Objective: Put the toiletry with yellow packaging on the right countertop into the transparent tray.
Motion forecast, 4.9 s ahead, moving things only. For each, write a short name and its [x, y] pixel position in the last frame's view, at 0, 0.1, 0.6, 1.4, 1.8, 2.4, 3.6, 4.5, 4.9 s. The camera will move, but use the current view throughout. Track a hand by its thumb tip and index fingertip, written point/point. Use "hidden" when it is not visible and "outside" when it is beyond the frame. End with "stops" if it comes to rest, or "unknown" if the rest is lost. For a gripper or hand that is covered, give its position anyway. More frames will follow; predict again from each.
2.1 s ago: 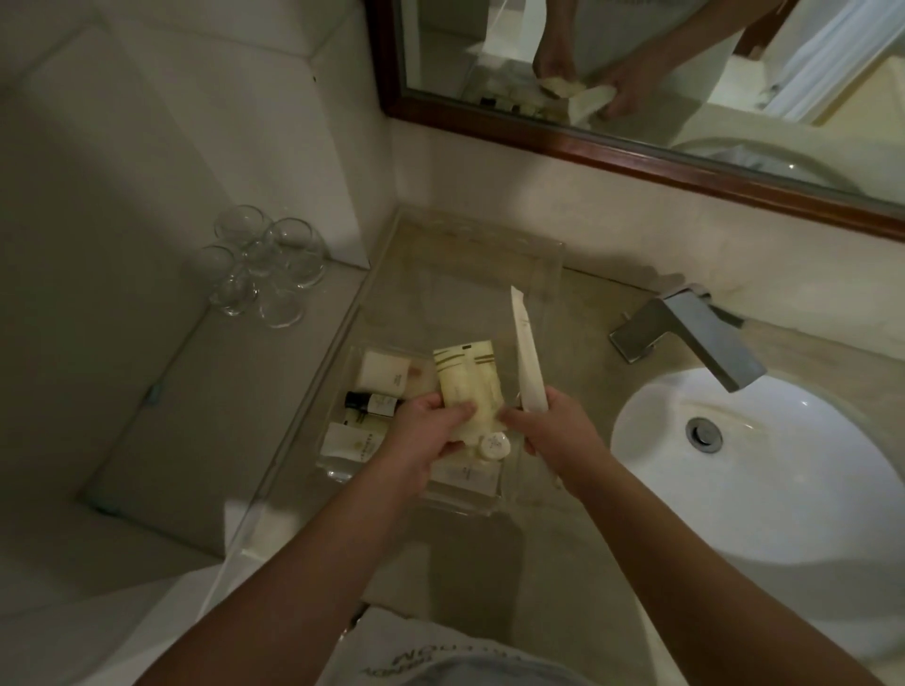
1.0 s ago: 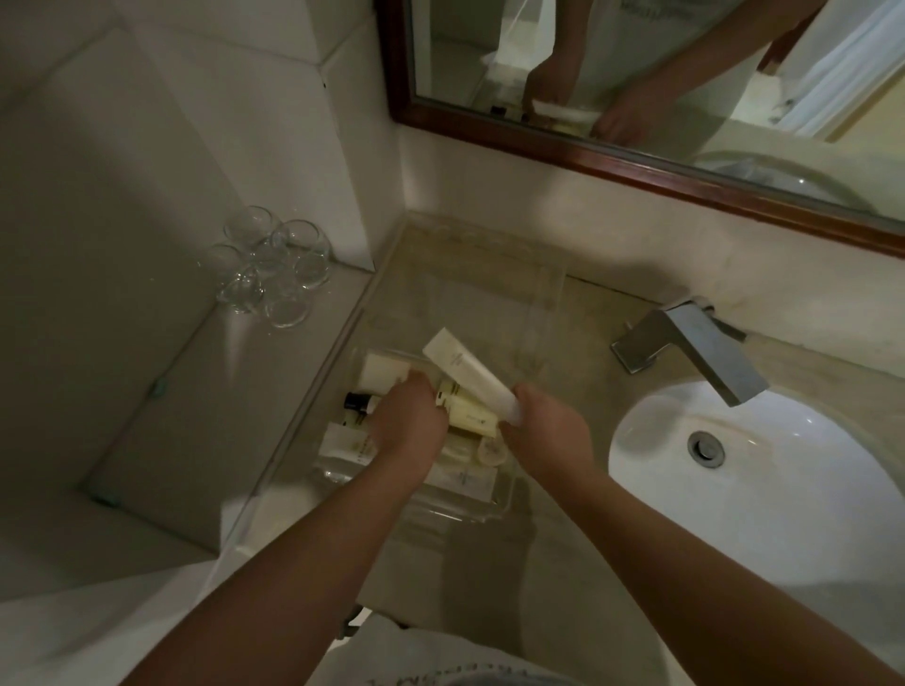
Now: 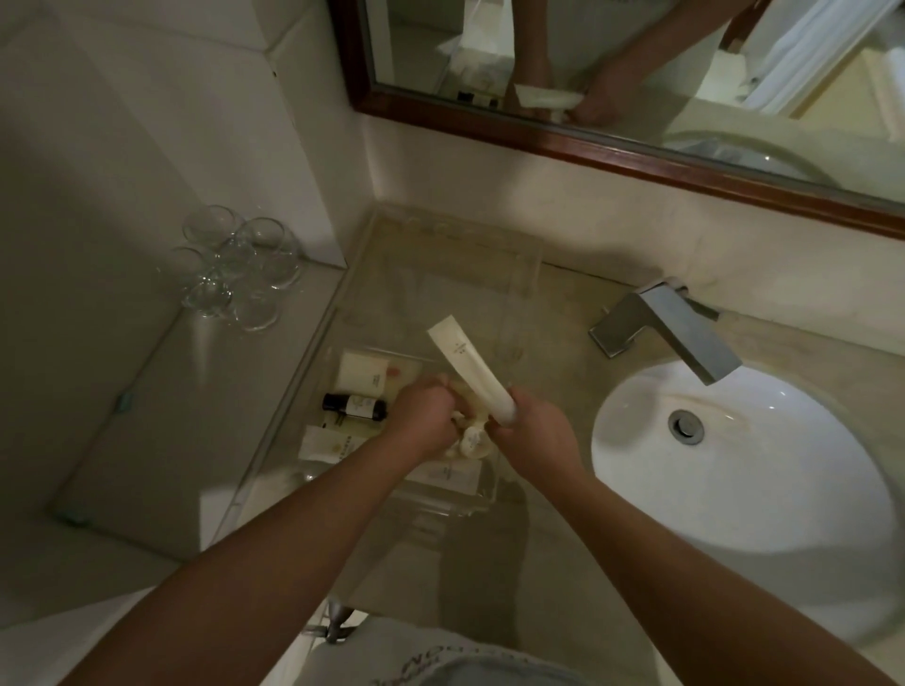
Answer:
long white toiletry packet: [475, 371] [473, 369] [458, 382] [372, 440] [384, 358] [424, 392] [384, 425] [385, 435] [442, 455]
left hand: [457, 426]/[469, 411] [453, 423]/[465, 410] [429, 430]/[445, 410] [330, 458]/[338, 422] [335, 415]/[340, 409] [357, 424]/[360, 415] [312, 418]/[309, 418] [313, 440]/[315, 430] [413, 443]/[412, 430]
right hand: [489, 421]/[498, 397] [483, 422]/[496, 395] [470, 421]/[480, 406] [370, 455]/[376, 438] [409, 374]/[397, 376] [423, 377]/[417, 382] [424, 433]/[426, 433] [411, 450]/[416, 438] [581, 481]/[585, 485]

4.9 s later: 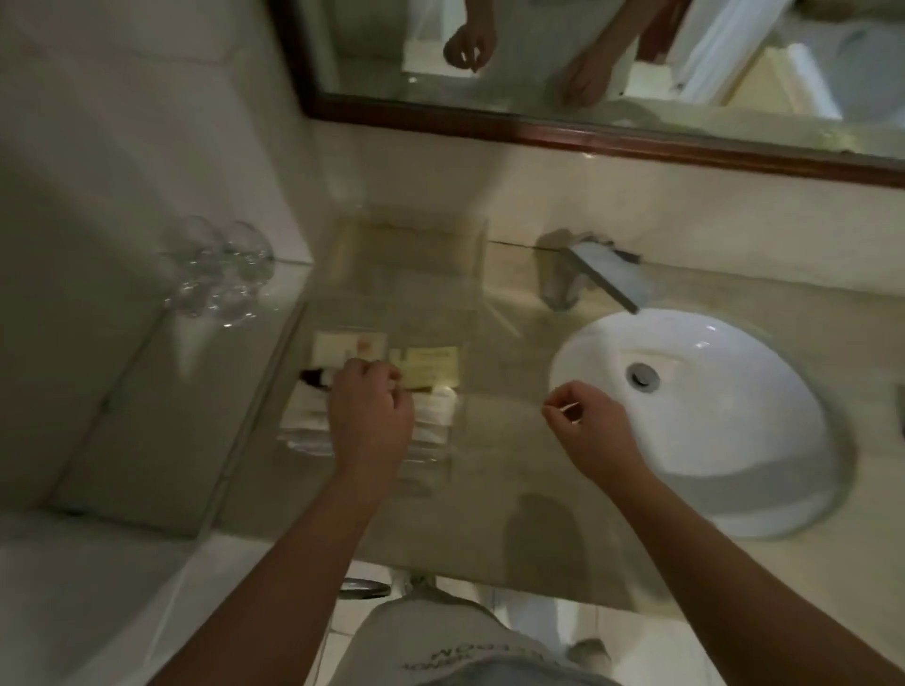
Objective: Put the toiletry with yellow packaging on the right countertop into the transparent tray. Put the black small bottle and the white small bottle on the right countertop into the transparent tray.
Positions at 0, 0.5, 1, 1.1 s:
left hand: [393, 391]/[392, 382] [889, 515]/[891, 508] outside outside
right hand: [546, 410]/[549, 412] outside outside outside

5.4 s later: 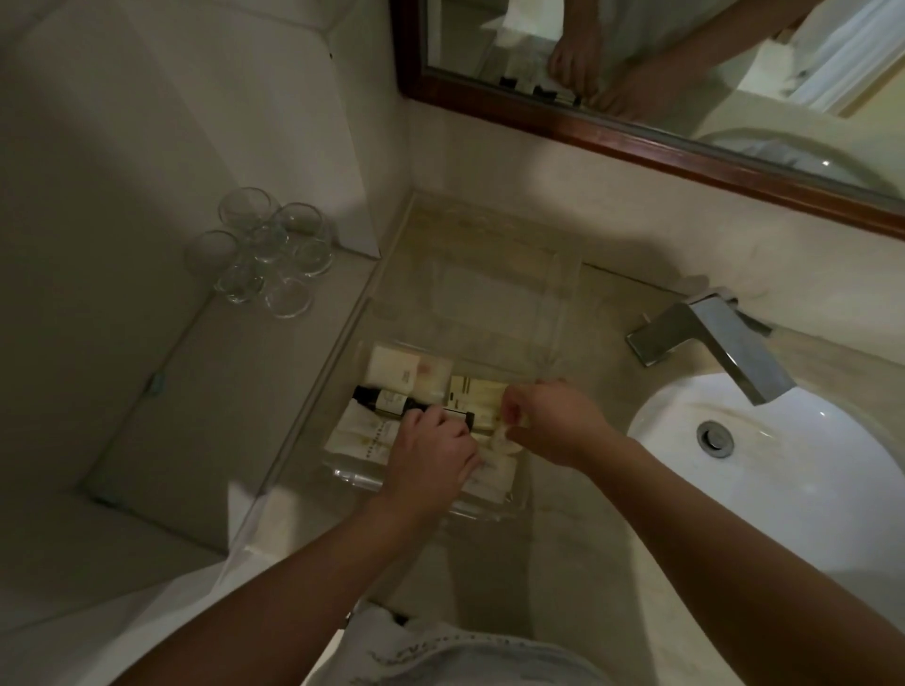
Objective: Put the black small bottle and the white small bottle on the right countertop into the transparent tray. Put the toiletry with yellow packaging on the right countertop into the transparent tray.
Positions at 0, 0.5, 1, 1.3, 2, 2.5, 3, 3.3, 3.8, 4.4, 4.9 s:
long yellow toiletry packet: outside outside outside outside outside outside outside outside [544, 622] [424, 463] [411, 422]
long yellow toiletry packet: hidden hidden outside outside outside outside outside outside [634, 601] [501, 423] [428, 386]
left hand: [483, 456]/[471, 459] [488, 456]/[479, 451] [690, 553]/[686, 538] outside outside outside outside outside [556, 638]/[565, 644] [431, 470]/[423, 477] [420, 432]/[417, 438]
right hand: [503, 426]/[504, 410] [520, 431]/[522, 416] [746, 573]/[765, 555] outside outside outside outside outside [639, 603]/[625, 582] [512, 414]/[508, 405] [458, 366]/[443, 365]

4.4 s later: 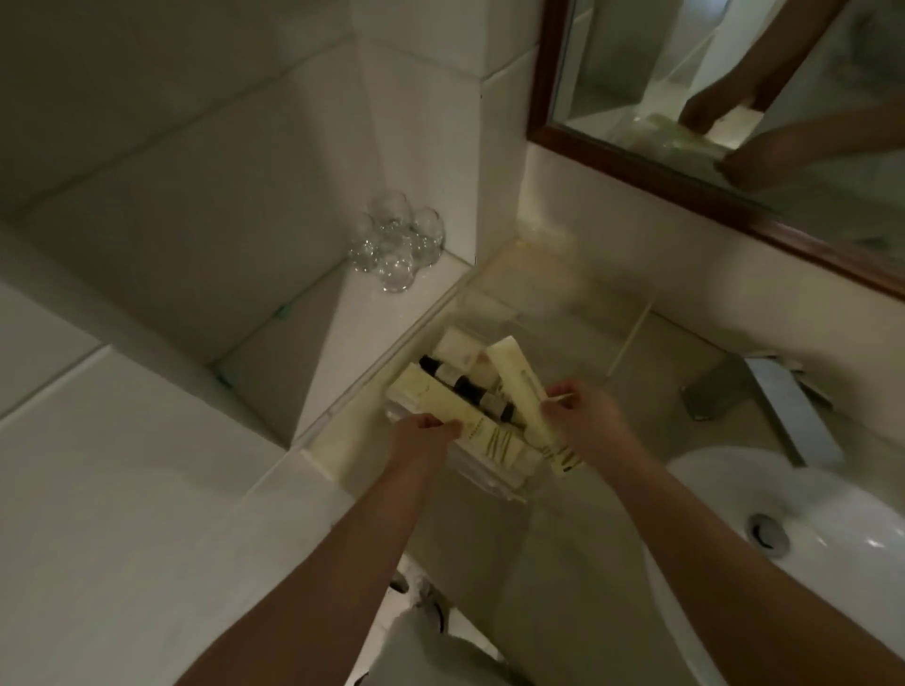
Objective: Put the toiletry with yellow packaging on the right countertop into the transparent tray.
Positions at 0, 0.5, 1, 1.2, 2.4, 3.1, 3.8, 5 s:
long yellow toiletry packet: [460, 416] [461, 387] [460, 396] [461, 399] [479, 375] [483, 376] [489, 372] [495, 378]
long yellow toiletry packet: [533, 402] [488, 364] stops
left hand: [463, 421]/[455, 424] [464, 392]/[460, 398] [460, 401]/[452, 405] [462, 400]/[454, 409] [481, 376]/[474, 384] [477, 391]/[477, 358] [450, 360]/[460, 331] [458, 373]/[469, 362]
right hand: [545, 399]/[545, 393] [511, 352]/[499, 349] [502, 348]/[496, 347] [506, 345]/[504, 348] [505, 383]/[506, 388] [515, 368]/[513, 369] [510, 374]/[513, 376] [522, 372]/[525, 367]

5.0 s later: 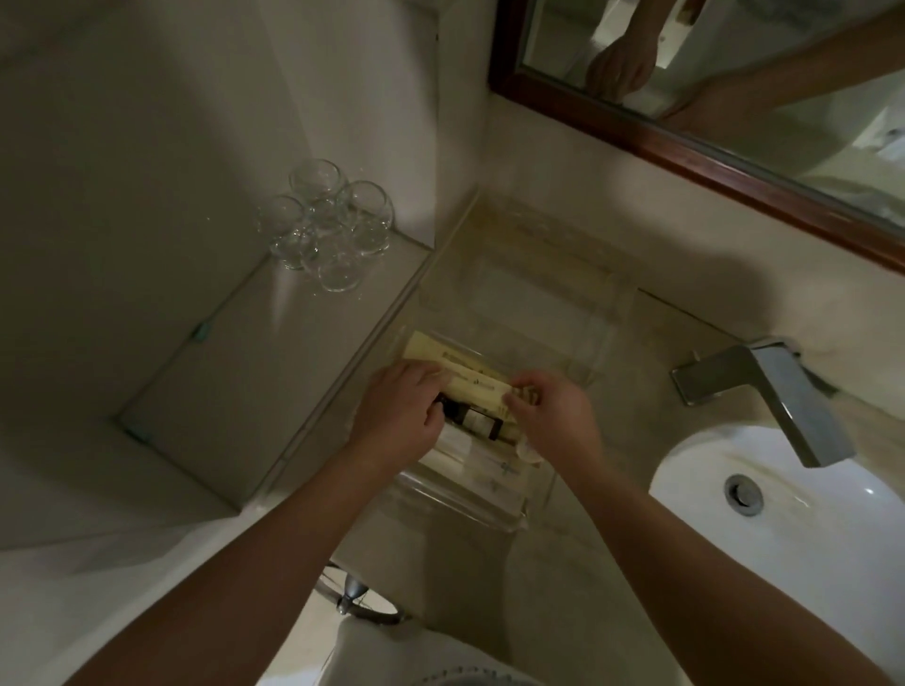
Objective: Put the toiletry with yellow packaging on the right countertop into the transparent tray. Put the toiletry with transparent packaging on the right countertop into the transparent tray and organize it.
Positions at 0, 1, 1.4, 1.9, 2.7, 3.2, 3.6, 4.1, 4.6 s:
long yellow toiletry packet: [475, 389] [458, 380] stops
toiletry in transparent wrapper: hidden hidden outside outside outside outside outside [518, 510] [467, 452]
left hand: [437, 402]/[446, 380] [536, 471]/[534, 438] outside outside outside outside outside [431, 543]/[448, 526] [440, 432]/[454, 425]
right hand: [511, 390]/[512, 380] [662, 508]/[656, 488] outside outside outside outside [653, 660]/[666, 663] [508, 452]/[515, 465] [488, 427]/[485, 424]

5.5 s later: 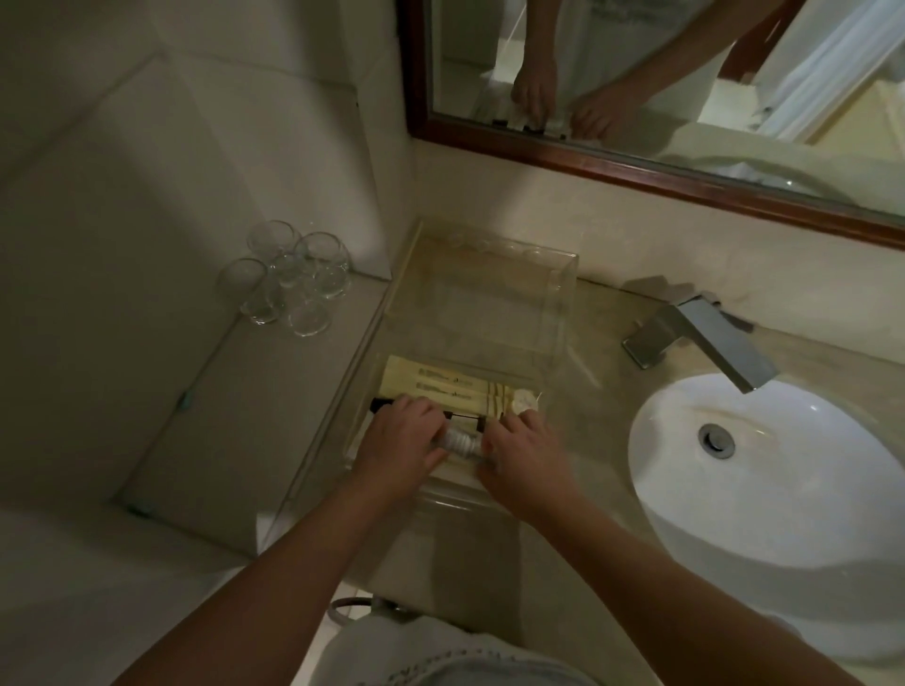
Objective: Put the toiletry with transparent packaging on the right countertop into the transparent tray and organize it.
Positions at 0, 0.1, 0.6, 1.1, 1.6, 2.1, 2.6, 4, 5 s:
toiletry in transparent wrapper: [462, 443] [464, 441] [459, 359] [460, 363] [464, 376] [473, 384] [481, 377] [470, 351] [470, 351]
transparent plastic tray: [447, 431] [447, 431] [447, 431] [447, 431] [447, 431] [447, 431] [447, 431] [447, 435] [458, 391]
left hand: [444, 450]/[437, 434] [439, 456]/[431, 440] [434, 414]/[439, 385] [447, 417]/[443, 377] [434, 396]/[438, 372] [446, 366]/[442, 362] [437, 387]/[436, 385] [366, 401]/[367, 393] [375, 372]/[374, 363]
right hand: [478, 462]/[487, 445] [480, 459]/[488, 448] [469, 412]/[470, 384] [449, 435]/[467, 380] [472, 413]/[485, 376] [502, 381]/[509, 350] [505, 386]/[513, 384] [543, 437]/[556, 434] [541, 409]/[537, 426]

